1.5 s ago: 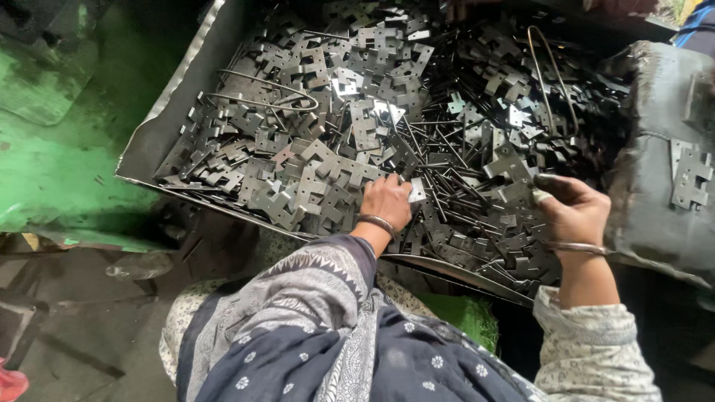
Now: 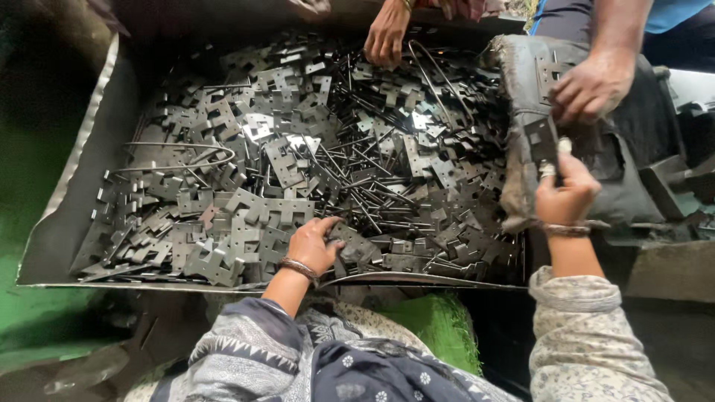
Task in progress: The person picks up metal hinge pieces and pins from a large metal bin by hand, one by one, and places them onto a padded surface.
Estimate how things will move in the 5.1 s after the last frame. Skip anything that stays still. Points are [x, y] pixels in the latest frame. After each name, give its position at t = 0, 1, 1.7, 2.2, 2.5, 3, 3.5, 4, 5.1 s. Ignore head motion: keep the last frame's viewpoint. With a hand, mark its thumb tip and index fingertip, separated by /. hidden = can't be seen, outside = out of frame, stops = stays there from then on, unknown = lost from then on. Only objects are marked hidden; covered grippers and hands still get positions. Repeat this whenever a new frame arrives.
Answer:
steel hinge: [542, 140] [563, 138] hidden hidden hidden hidden hidden hidden hidden
steel hinge leaf: [352, 246] [266, 220] [255, 220] [327, 265] [317, 261] [500, 137] [550, 142] stops
steel hinge leaf: hidden [398, 198] [448, 191] [338, 264] [329, 265] [511, 136] [558, 138] stops
steel hinge leaf: hidden hidden hidden hidden hidden [275, 211] [274, 221] [287, 225] [334, 205]
steel hinge leaf: hidden hidden hidden hidden hidden hidden hidden [414, 192] [424, 207]
left hand: [344, 243]/[340, 222] [306, 218]/[296, 180] [287, 202]/[289, 195] [343, 233]/[362, 232] [323, 221]/[359, 233] [291, 216]/[258, 202] [296, 229]/[251, 209] [301, 230]/[276, 206] [351, 217]/[343, 211]
right hand: [554, 166]/[555, 155] [416, 213]/[408, 187] [472, 169]/[476, 158] [380, 279]/[363, 268] [375, 274]/[346, 255] [517, 159]/[525, 141] [443, 169]/[453, 147] [426, 189]/[427, 165] [432, 206]/[426, 195]

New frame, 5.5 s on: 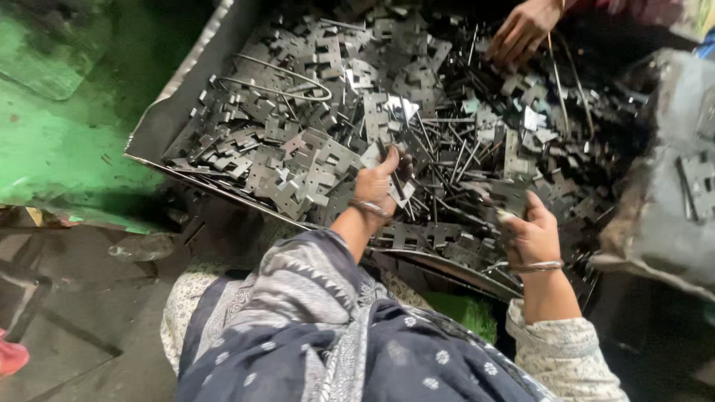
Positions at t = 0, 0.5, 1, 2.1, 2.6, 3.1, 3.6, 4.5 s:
steel hinge leaf: [389, 173] [490, 184] [662, 207] [713, 176] hidden hidden hidden hidden
steel hinge leaf: [505, 201] [500, 191] [677, 208] outside hidden hidden hidden hidden
steel hinge leaf: hidden hidden [411, 227] [417, 198] [373, 177] [429, 215] [417, 196] [428, 222]
steel hinge leaf: hidden hidden hidden hidden hidden [466, 225] [514, 227] [438, 235]
left hand: [394, 152]/[399, 150] [429, 218]/[419, 195] [400, 230]/[396, 216] [401, 192]/[407, 180] [378, 154]/[383, 132] [417, 212]/[418, 210] [413, 201]/[422, 195] [421, 205]/[447, 208]
right hand: [504, 214]/[513, 182] [508, 197]/[505, 176] [658, 218]/[689, 197] [558, 227]/[561, 204] [502, 253]/[498, 223] [483, 250]/[473, 230] [497, 238]/[509, 210] [450, 257]/[448, 230]

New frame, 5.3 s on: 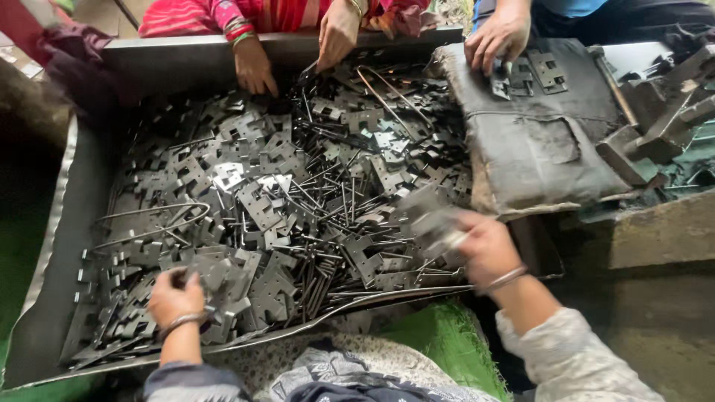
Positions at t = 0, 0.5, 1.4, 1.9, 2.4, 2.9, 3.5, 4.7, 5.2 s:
steel hinge leaf: [428, 221] [578, 110] hidden hidden hidden hidden hidden hidden hidden
steel hinge leaf: [438, 219] [581, 112] hidden hidden hidden hidden hidden hidden hidden
steel hinge leaf: [181, 279] [203, 287] [310, 283] [302, 280] [278, 290] [391, 209] [553, 137] hidden [535, 155]
steel hinge leaf: hidden hidden hidden hidden hidden hidden [268, 294] [312, 271] [273, 281]
left hand: [199, 276]/[185, 271] [182, 291]/[174, 282] [319, 294]/[306, 289] [299, 288]/[300, 278] [296, 273]/[296, 259] [296, 291]/[270, 274] [272, 316]/[267, 293] [315, 274]/[319, 266] [285, 255]/[289, 250]
right hand: [450, 239]/[441, 217] [581, 133]/[579, 118] [400, 233]/[394, 208] [424, 208]/[417, 197] [362, 227]/[353, 202] [412, 208]/[403, 192] [558, 128]/[555, 118] [379, 262]/[371, 245] [391, 246]/[387, 225]

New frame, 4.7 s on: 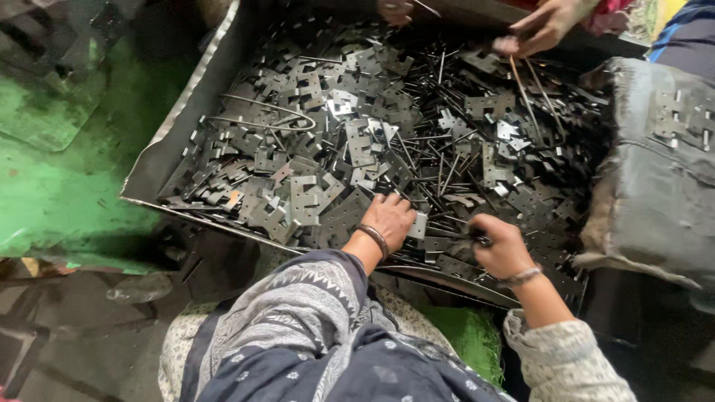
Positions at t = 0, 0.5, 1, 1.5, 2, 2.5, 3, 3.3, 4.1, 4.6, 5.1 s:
steel hinge leaf: [409, 220] [375, 211] [478, 223] outside [699, 194] stops
steel hinge leaf: [478, 234] [489, 236] [483, 230] outside [709, 194] stops
steel hinge leaf: hidden hidden hidden hidden [398, 203] [367, 177] [398, 225] [405, 231] [436, 236] [707, 175] [688, 184]
steel hinge leaf: hidden hidden hidden hidden hidden [472, 206] [460, 239] [470, 236] [445, 250] outside [698, 186]
left hand: [401, 225]/[406, 220] [386, 194]/[391, 192] [458, 238]/[447, 211] [348, 226]/[352, 206] [376, 210]/[382, 204] [364, 194]/[363, 146] [406, 227]/[408, 226] [410, 225]/[414, 226] [434, 206]/[438, 214] [420, 183]/[413, 157] [402, 169]/[408, 156]
right hand: [468, 244]/[469, 225] [488, 235]/[491, 214] [494, 236]/[490, 211] [710, 196]/outside [488, 231]/[483, 203] [478, 211]/[463, 194] [474, 240]/[474, 215] [486, 243]/[483, 228] [444, 263]/[443, 234] [675, 202]/[692, 189] [542, 210]/[546, 190]

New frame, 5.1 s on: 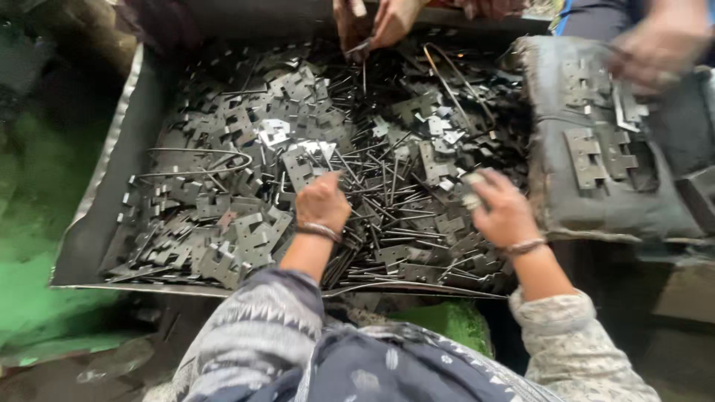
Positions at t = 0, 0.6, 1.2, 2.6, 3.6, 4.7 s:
steel hinge leaf: [326, 179] [287, 211] [316, 199] [648, 146] hidden hidden
steel hinge leaf: hidden [460, 183] [482, 197] [651, 150] hidden hidden
steel hinge leaf: hidden hidden hidden hidden [332, 203] [272, 232]
left hand: [336, 190]/[339, 177] [268, 193]/[275, 187] [328, 192]/[332, 190] [386, 223]/[375, 198] [354, 225]/[358, 225] [255, 254]/[235, 221]
right hand: [476, 200]/[476, 179] [469, 194]/[461, 176] [489, 194]/[490, 182] [653, 157]/[667, 141] [460, 228]/[447, 207] [466, 208]/[481, 187]

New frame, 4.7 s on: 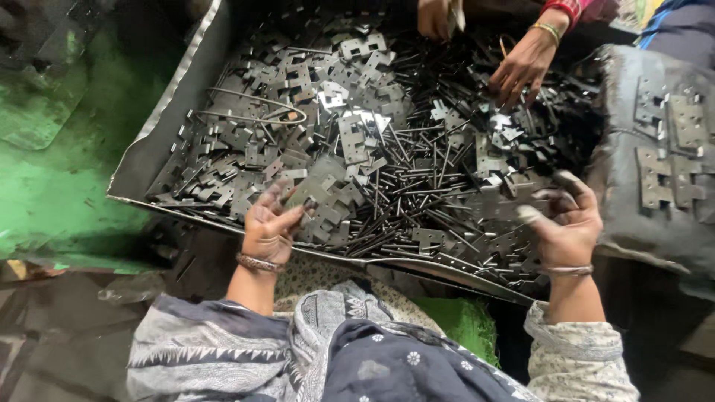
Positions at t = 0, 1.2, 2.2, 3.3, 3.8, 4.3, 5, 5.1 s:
steel hinge leaf: [318, 195] [372, 214] [615, 212] [704, 172] hidden hidden hidden hidden
steel hinge leaf: [508, 204] [419, 213] [628, 214] [714, 174] hidden hidden hidden hidden
steel hinge leaf: hidden hidden [359, 212] [341, 206] [341, 213] [342, 221] [392, 215] [446, 204]
steel hinge leaf: hidden hidden hidden [482, 188] [489, 180] [497, 172] [402, 228] [454, 221]
left hand: [302, 212]/[287, 178] [395, 237]/[388, 201] [361, 219]/[364, 215] [332, 217]/[343, 200] [344, 218]/[339, 203] [339, 206]/[336, 194] [369, 243]/[363, 215] [337, 230]/[327, 205]
right hand: [519, 210]/[540, 192] [427, 234]/[427, 207] [623, 225]/[632, 203] [492, 220]/[487, 194] [407, 163]/[405, 142] [507, 155]/[512, 150] [413, 227]/[411, 197] [464, 226]/[445, 193]

